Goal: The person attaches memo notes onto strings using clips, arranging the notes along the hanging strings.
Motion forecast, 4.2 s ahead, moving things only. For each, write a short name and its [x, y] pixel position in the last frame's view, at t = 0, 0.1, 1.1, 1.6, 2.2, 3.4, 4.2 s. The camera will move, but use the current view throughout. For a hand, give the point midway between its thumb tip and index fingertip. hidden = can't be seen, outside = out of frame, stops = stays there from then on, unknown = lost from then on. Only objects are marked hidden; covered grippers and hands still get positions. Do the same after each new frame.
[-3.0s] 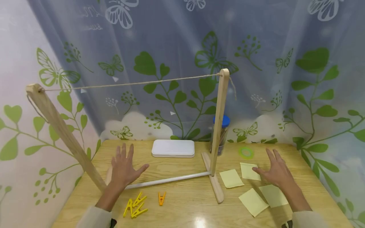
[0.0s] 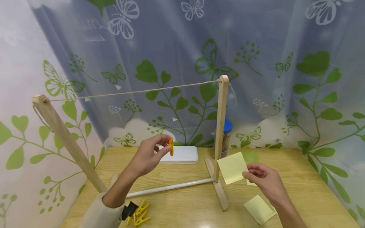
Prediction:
orange clothespin: [171, 146] [172, 143] [189, 83] [192, 84] [193, 88] stops
yellow memo note: [233, 168] [231, 165] [194, 117] [195, 107] [194, 106] [193, 105] [191, 104]
left hand: [173, 143] [174, 139] [189, 79] [191, 78] [192, 83] [191, 82] [160, 130]
right hand: [241, 166] [239, 164] [203, 122] [203, 113] [202, 111] [201, 113] [217, 146]

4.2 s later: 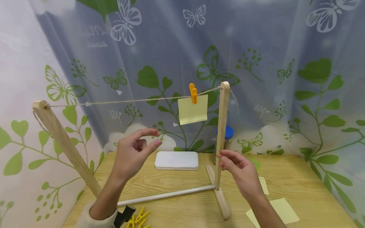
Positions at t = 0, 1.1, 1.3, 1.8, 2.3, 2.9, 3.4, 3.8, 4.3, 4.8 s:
yellow clothespin: [142, 215] [142, 215] [142, 215] [141, 209] [141, 207] [145, 204] [147, 206] [147, 190] [151, 164] [156, 142]
yellow memo note: [263, 186] [263, 186] [263, 186] [254, 183] [253, 182] [258, 181] [260, 179] [254, 172] [237, 166] [205, 151]
left hand: [161, 136] [146, 201] [147, 206] [146, 208] [146, 207] [150, 202] [151, 197] [150, 181] [151, 158] [155, 136]
right hand: [218, 153] [258, 177] [259, 180] [256, 184] [258, 184] [264, 182] [263, 180] [257, 174] [241, 169] [209, 157]

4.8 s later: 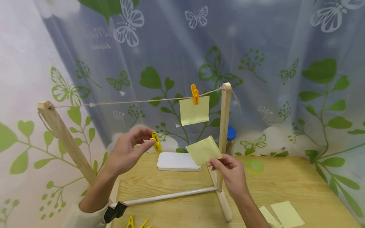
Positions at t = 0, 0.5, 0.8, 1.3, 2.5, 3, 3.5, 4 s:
yellow clothespin: [156, 142] [163, 109] [163, 97] [163, 95] [164, 104] [163, 100] stops
yellow memo note: [204, 151] [178, 142] [169, 135] [166, 127] [166, 119] [165, 117] stops
left hand: [156, 137] [162, 106] [162, 93] [161, 91] [163, 99] [162, 94] [161, 92] [141, 106]
right hand: [211, 158] [186, 149] [178, 144] [174, 137] [173, 129] [173, 128] [173, 129] [181, 150]

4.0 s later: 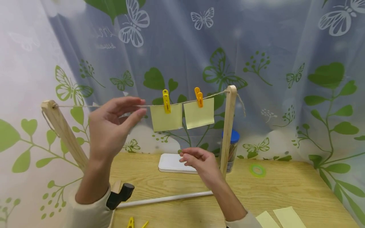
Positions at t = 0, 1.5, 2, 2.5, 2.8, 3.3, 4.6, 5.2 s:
yellow clothespin: [131, 223] [133, 223] [132, 222] [132, 222] [135, 213] [137, 204] [129, 172] [128, 123]
yellow memo note: [267, 220] [263, 224] [262, 225] [260, 221] [256, 217] [239, 210] [179, 176] [155, 154]
left hand: [145, 108] [138, 217] [135, 220] [133, 219] [138, 210] [142, 199] [135, 165] [132, 117]
right hand: [183, 152] [260, 212] [261, 214] [264, 212] [260, 208] [240, 197] [188, 174] [164, 160]

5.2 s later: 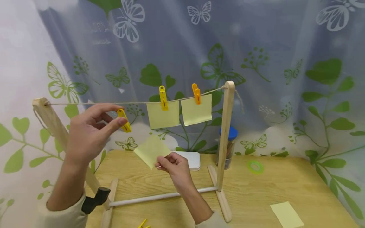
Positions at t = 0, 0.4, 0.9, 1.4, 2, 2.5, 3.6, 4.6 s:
yellow clothespin: [124, 120] [122, 97] [123, 95] [127, 102] stops
yellow memo note: [152, 151] [141, 140] [133, 133] [133, 124] [131, 122] stops
left hand: [128, 115] [127, 93] [127, 87] [131, 91] [131, 94] [132, 94] [117, 92] [154, 184]
right hand: [161, 157] [150, 149] [143, 141] [140, 133] [137, 132] [137, 131] [152, 148] [248, 195]

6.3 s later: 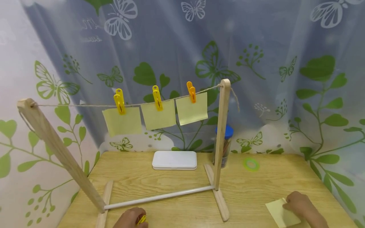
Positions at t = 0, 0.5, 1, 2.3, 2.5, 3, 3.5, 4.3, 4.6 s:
yellow clothespin: [143, 219] [140, 207] [133, 195] [81, 129] [76, 114] [74, 99] [75, 97] [77, 105] [80, 108]
yellow memo note: [276, 212] [264, 212] [215, 199] [123, 162] [109, 157] [93, 149] [85, 132] [77, 125] [78, 126]
left hand: [150, 214] [147, 204] [140, 191] [84, 127] [76, 111] [72, 94] [76, 93] [80, 101] [83, 103]

